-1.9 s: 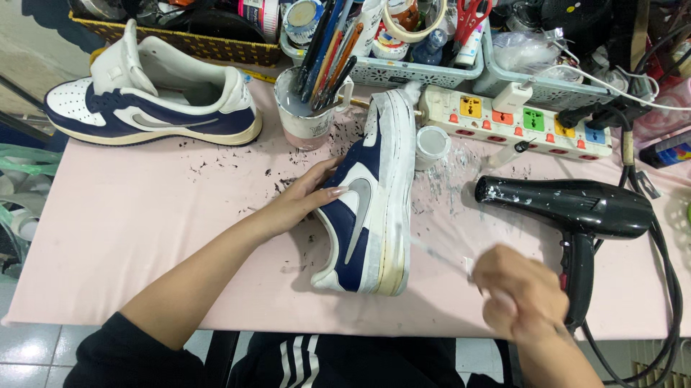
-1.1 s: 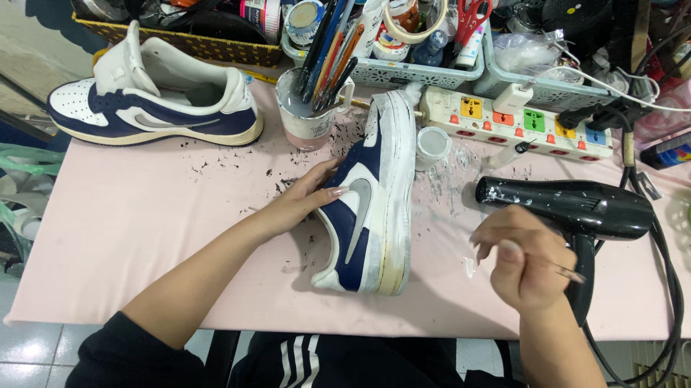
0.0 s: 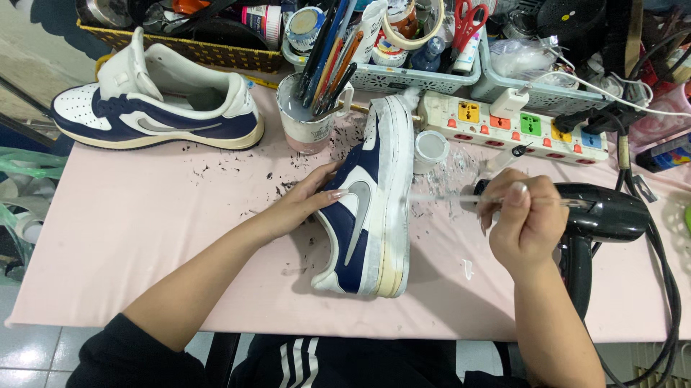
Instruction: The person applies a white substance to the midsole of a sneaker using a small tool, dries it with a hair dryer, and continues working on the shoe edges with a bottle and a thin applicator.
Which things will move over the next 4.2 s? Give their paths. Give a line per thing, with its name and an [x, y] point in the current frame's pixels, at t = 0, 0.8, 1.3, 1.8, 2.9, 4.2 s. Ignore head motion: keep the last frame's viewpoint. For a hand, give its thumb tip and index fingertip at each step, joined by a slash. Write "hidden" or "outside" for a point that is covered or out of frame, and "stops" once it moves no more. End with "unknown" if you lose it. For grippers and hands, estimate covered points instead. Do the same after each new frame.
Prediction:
thin clear-handled paintbrush: [497, 199] [464, 294] [486, 235] [484, 258] [481, 345] [495, 218]
right hand: [516, 191]/[510, 202] [473, 295]/[472, 292] [493, 226]/[487, 225] [507, 242]/[499, 249] [509, 345]/[513, 341] [498, 209]/[493, 210]

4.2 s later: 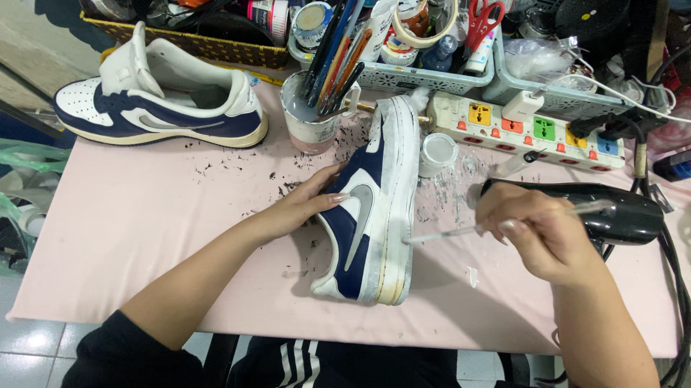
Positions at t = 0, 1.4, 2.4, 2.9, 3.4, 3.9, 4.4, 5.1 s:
thin clear-handled paintbrush: [502, 224] [524, 233] [459, 227] stops
black hair dryer: [594, 213] [594, 213] [620, 207] [594, 214] [578, 210] [590, 222] [597, 206] [590, 207]
left hand: [339, 198]/[345, 166] [341, 193]/[342, 165] [342, 192]/[349, 166] [341, 195]/[346, 166] [353, 219]/[349, 163] stops
right hand: [505, 216]/[500, 217] [517, 234]/[515, 225] [586, 271]/[605, 271] [588, 279]/[612, 257] [575, 267]/[597, 246] [583, 276]/[598, 253] [580, 245]/[604, 227] [576, 261]/[600, 243]

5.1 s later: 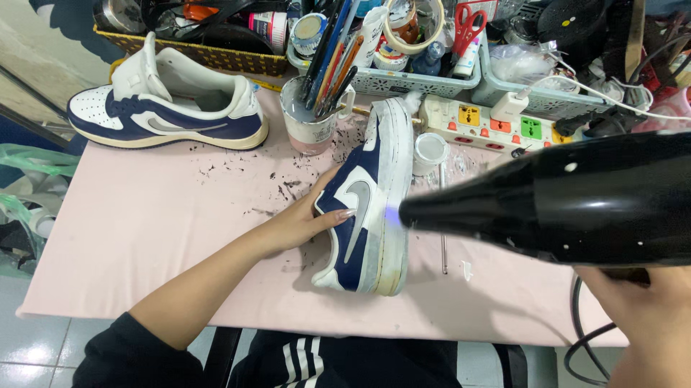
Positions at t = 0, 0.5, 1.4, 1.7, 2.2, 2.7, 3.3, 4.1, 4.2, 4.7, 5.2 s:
black hair dryer: [578, 202] [577, 203] [585, 206] [584, 215] [586, 224] [578, 221] [581, 218] [565, 59] [564, 65] [568, 198] [577, 127]
left hand: [350, 216]/[345, 163] [350, 216]/[343, 164] [350, 216]/[344, 164] [349, 214]/[345, 164] [331, 186]/[343, 164] [331, 189]/[343, 164] [331, 188]/[343, 164] [334, 193]/[341, 167] stops
right hand: [566, 254]/[588, 237] [563, 243]/[589, 229] [572, 242]/[599, 231] [570, 242]/[595, 228] [575, 258]/[595, 247] [567, 247]/[595, 233] [566, 252]/[593, 240] [570, 138]/[594, 110] [572, 146]/[598, 121] [567, 250]/[588, 230] [588, 199]/[607, 182]

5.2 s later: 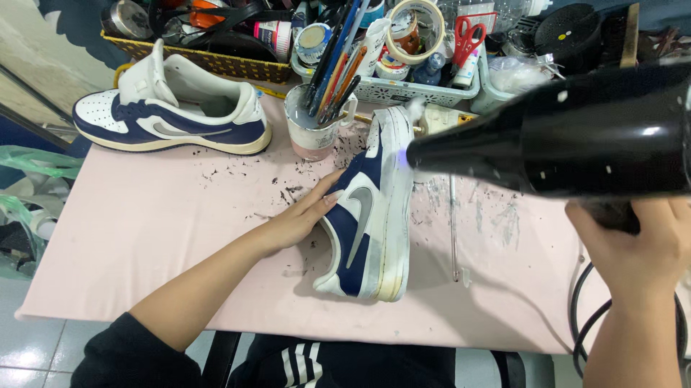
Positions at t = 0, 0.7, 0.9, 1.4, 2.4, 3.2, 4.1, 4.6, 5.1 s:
black hair dryer: [572, 135] [558, 205] [557, 225] [561, 86] [582, 138] [569, 205] [551, 222] [540, 234] [540, 231]
white cotton wad: [416, 108] [416, 108] [416, 108] [416, 108] [416, 108] [416, 108] [416, 108] [416, 108] [479, 190]
left hand: [336, 196]/[345, 171] [337, 197]/[347, 172] [337, 196]/[345, 171] [339, 196]/[344, 172] [336, 195]/[347, 170] [338, 194]/[347, 169] [335, 190]/[345, 169] [338, 194]/[334, 153] [332, 187]/[337, 161]
right hand: [583, 204]/[602, 188] [562, 256]/[579, 234] [565, 272]/[577, 243] [565, 160]/[592, 139] [581, 208]/[602, 193] [577, 262]/[592, 243] [539, 271]/[537, 272] [530, 281]/[558, 270] [477, 200]/[479, 201]

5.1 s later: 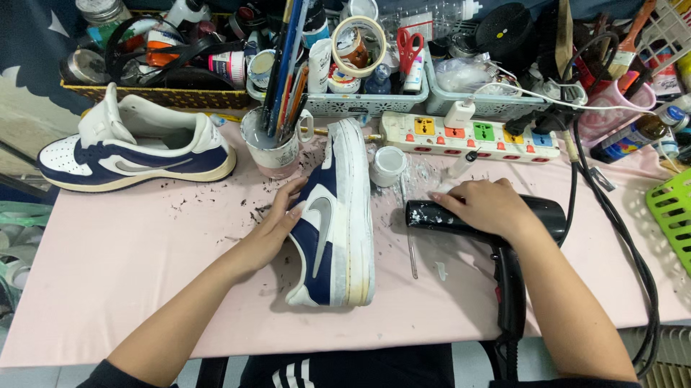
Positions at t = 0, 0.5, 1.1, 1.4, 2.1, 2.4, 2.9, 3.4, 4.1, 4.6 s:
black hair dryer: [505, 228] [505, 228] [505, 228] [498, 208] [518, 205] stops
small clear bottle with black cap: [461, 165] [461, 165] [461, 165] [461, 165] [471, 162] [442, 172] [424, 190] [429, 194] [423, 200] [422, 202]
white cotton wad: [443, 189] [367, 118] [369, 123] stops
left hand: [299, 206]/[303, 179] [304, 210]/[308, 183] [303, 210]/[308, 186] [301, 209]/[306, 184] [331, 217]/[312, 165] [408, 213]/[403, 149] [393, 185]/[404, 176] [377, 176]/[392, 171] [377, 168]/[387, 164] [383, 198]/[398, 179]
right hand: [444, 198]/[447, 198] [394, 134]/[377, 127] [464, 233]/[481, 182] [470, 234]/[473, 191] [467, 168]/[488, 123] [440, 179]/[477, 126] [411, 199]/[451, 158] [414, 204]/[439, 182] stops

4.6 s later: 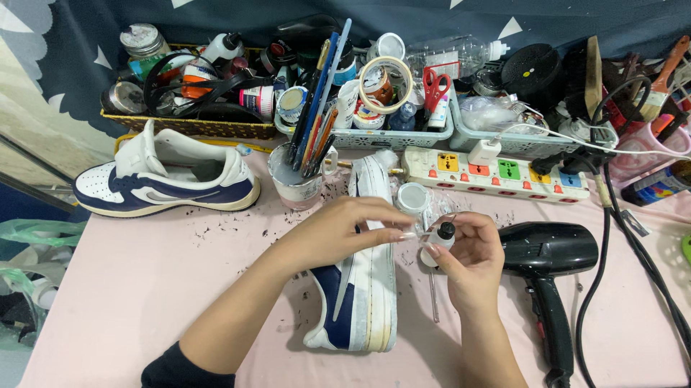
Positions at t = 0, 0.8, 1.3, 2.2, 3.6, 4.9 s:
small clear bottle with black cap: [437, 242] [432, 244] [431, 246] [442, 251] [436, 247] [448, 159]
left hand: [397, 240]/[413, 221] [390, 227]/[422, 204] [396, 240]/[418, 218] [396, 246]/[407, 230] [394, 246]/[404, 231] [347, 214]/[338, 198]
right hand: [428, 249]/[454, 220] [424, 252]/[445, 223] [421, 258]/[444, 227] [420, 259]/[447, 243] [415, 253]/[438, 241] [448, 166]/[470, 131]

